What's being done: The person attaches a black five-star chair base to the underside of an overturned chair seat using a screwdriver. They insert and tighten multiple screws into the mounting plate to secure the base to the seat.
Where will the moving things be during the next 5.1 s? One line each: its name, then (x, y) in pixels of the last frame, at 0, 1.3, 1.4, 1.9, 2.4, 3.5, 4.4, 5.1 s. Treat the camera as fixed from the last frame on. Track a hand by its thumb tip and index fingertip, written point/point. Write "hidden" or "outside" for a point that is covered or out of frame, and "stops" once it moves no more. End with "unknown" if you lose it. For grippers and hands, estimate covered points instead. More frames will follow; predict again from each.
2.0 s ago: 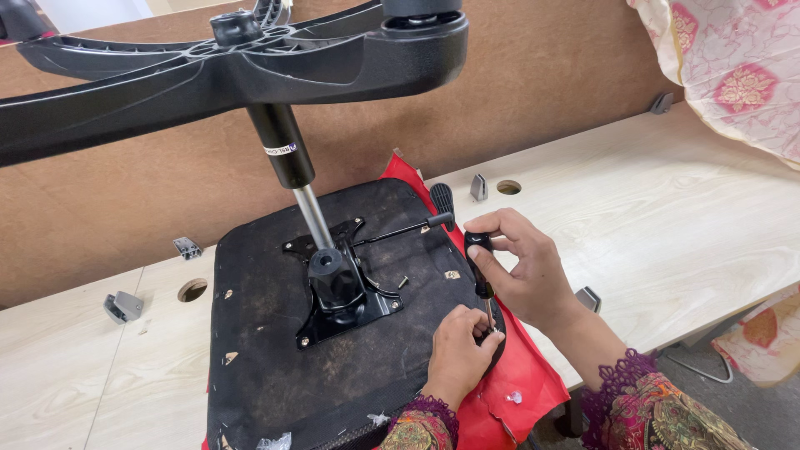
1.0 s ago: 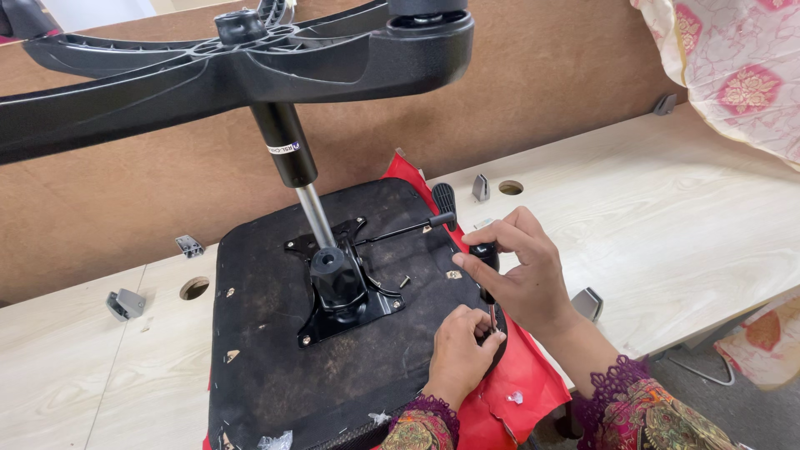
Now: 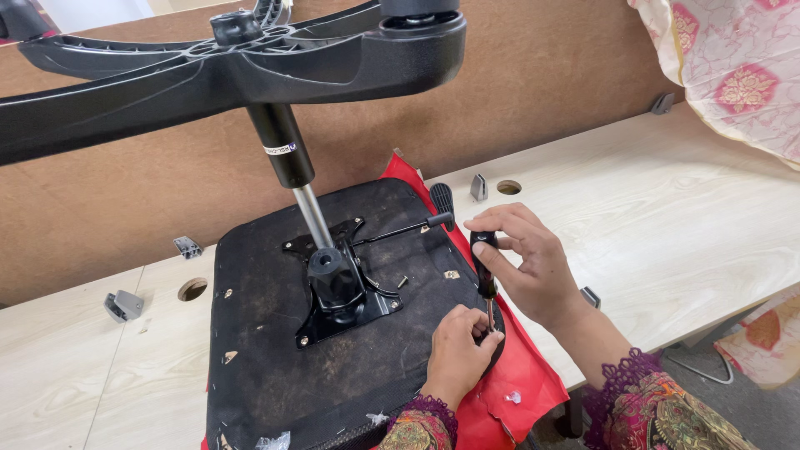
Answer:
right hand: (477, 246)/(468, 228) (459, 259)/(471, 239) (468, 256)/(470, 238) (463, 252)/(474, 238) (469, 245)/(465, 239) (464, 254)/(470, 239) (484, 244)/(478, 232) (479, 247)/(475, 235)

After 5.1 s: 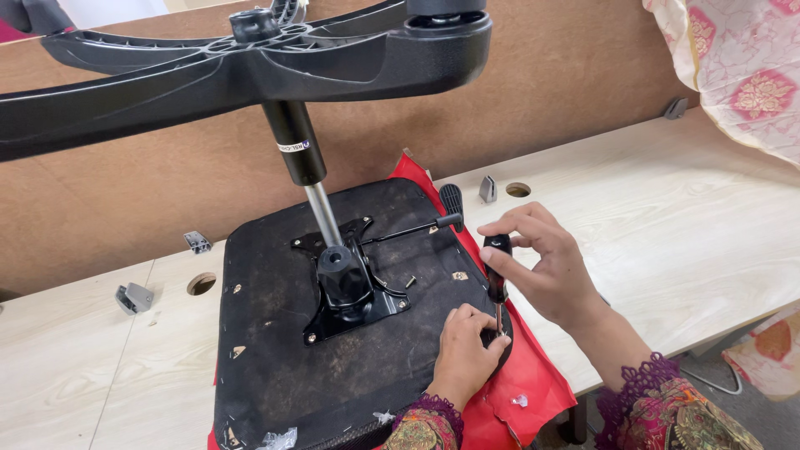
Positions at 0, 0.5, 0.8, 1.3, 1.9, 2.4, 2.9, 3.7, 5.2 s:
right hand: (489, 251)/(485, 237) (475, 253)/(478, 245) (480, 248)/(469, 239) (474, 252)/(478, 242) (485, 248)/(493, 236) (501, 239)/(495, 237) (482, 253)/(486, 241) (485, 252)/(485, 238) (500, 247)/(482, 246)

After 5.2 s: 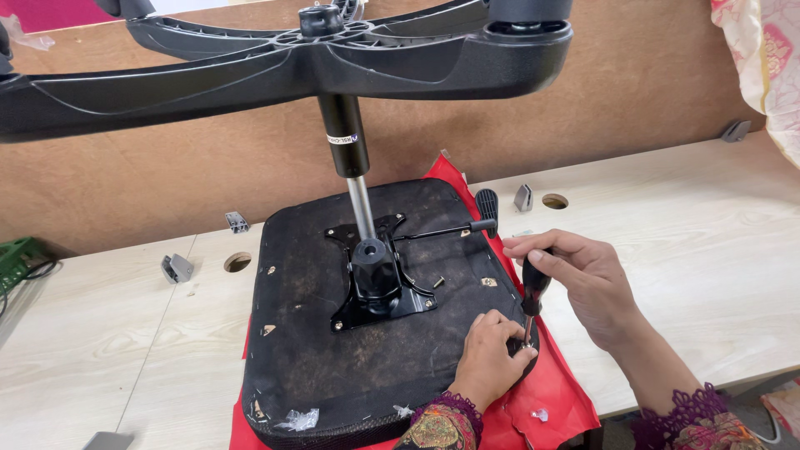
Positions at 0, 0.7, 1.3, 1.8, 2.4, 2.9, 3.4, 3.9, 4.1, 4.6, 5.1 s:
right hand: (536, 255)/(516, 253) (522, 271)/(530, 254) (535, 257)/(515, 255) (517, 272)/(510, 251) (511, 272)/(531, 252) (526, 269)/(528, 255) (536, 267)/(517, 241) (526, 265)/(532, 247) (545, 263)/(529, 239) (524, 272)/(521, 246) (525, 271)/(526, 244)

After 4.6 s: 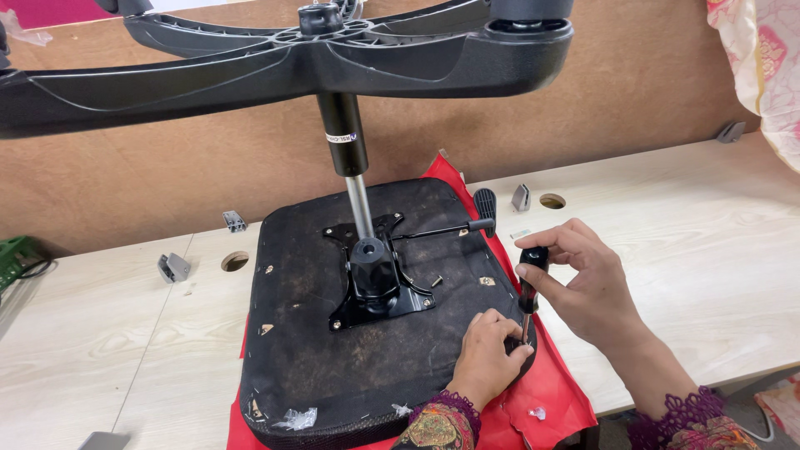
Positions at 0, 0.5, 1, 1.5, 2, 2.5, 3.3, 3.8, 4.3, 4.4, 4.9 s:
black-handled screwdriver: (529, 291) (539, 290) (555, 290) (551, 287) (516, 261) (470, 283) (467, 288) stops
small metal screw: (436, 281) (436, 281) (436, 281) (436, 281) (436, 281) (436, 281) hidden hidden (411, 334) (406, 334) (339, 343)
left hand: (529, 351)/(520, 341) (526, 349)/(519, 341) (525, 350)/(520, 338) (515, 353)/(511, 340) (457, 334)/(453, 320) (442, 323)/(427, 307) (440, 322)/(430, 310) (437, 328)/(429, 316) (418, 328)/(416, 320) (414, 329)/(413, 324) (361, 334)/(358, 333)
right hand: (522, 271)/(519, 246) (523, 270)/(524, 244) (536, 265)/(540, 246) (536, 276)/(544, 247) (521, 261)/(541, 253) (478, 312)/(494, 299) (457, 296)/(451, 291) (438, 316)/(442, 306) (426, 326)/(427, 307) (422, 323)/(424, 307) (480, 314)/(482, 287)

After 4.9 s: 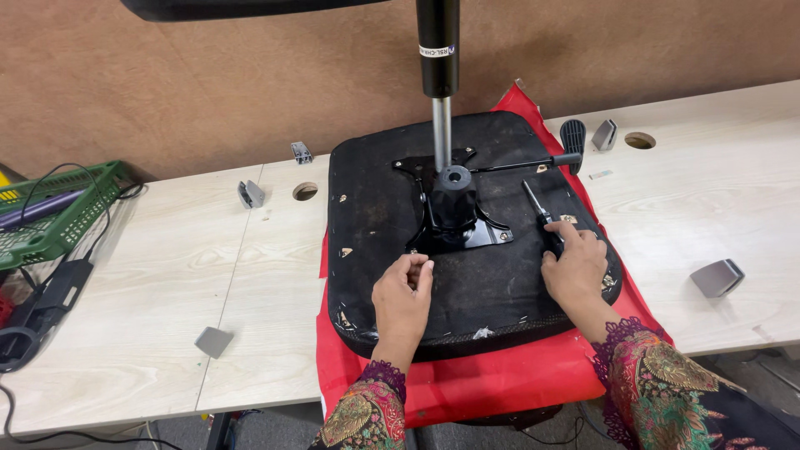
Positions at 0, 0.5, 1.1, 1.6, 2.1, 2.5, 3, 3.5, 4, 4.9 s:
black-handled screwdriver: (546, 225) (563, 213) (603, 118) (579, 63) (571, 71) (565, 77) (559, 83) (584, 68) (594, 77) (597, 82)
small metal screw: (421, 264) (419, 266) (494, 182) (509, 129) hidden hidden hidden hidden hidden hidden
left hand: (428, 264)/(423, 263) (426, 267)/(421, 261) (497, 190)/(491, 183) (508, 135)/(502, 130) (509, 158)/(504, 152) (511, 161)/(507, 153) (520, 163)/(518, 153) (538, 166)/(537, 157) (544, 172)/(545, 160) (556, 165)/(558, 163)
right hand: (545, 255)/(549, 228) (565, 217)/(588, 205) (599, 123)/(631, 106) (569, 83)/(596, 55) (552, 108)/(561, 89) (572, 118)/(582, 87) (561, 90)/(581, 66) (584, 77)/(619, 33) (602, 87)/(640, 50) (608, 89)/(646, 55)

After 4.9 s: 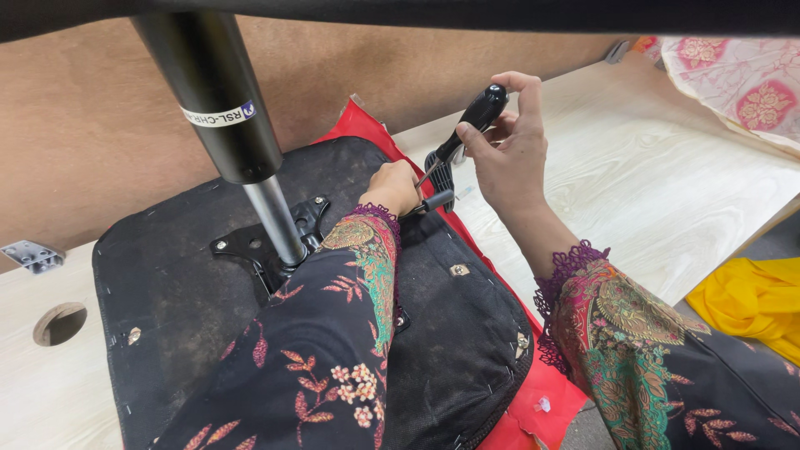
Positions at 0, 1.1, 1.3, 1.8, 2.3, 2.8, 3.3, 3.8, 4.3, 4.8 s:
black-handled screwdriver: (460, 138) (444, 143) (443, 146) (434, 147) (430, 145) (425, 146) (415, 150) (422, 144) (416, 148) (426, 147)
left hand: (419, 199)/(419, 195) (410, 206)/(401, 206) (408, 209)/(400, 205) (410, 192)/(408, 187) (408, 204)/(408, 218) (402, 200)/(412, 205) (400, 205)/(415, 206) (400, 207)/(414, 207) (398, 208)/(416, 203) (394, 205)/(394, 197)
right hand: (462, 126)/(495, 86) (442, 134)/(467, 89) (441, 138)/(463, 93) (426, 143)/(442, 88) (428, 121)/(434, 82) (432, 132)/(432, 83) (401, 123)/(427, 94) (425, 121)/(426, 79) (411, 123)/(417, 88) (415, 115)/(430, 94)

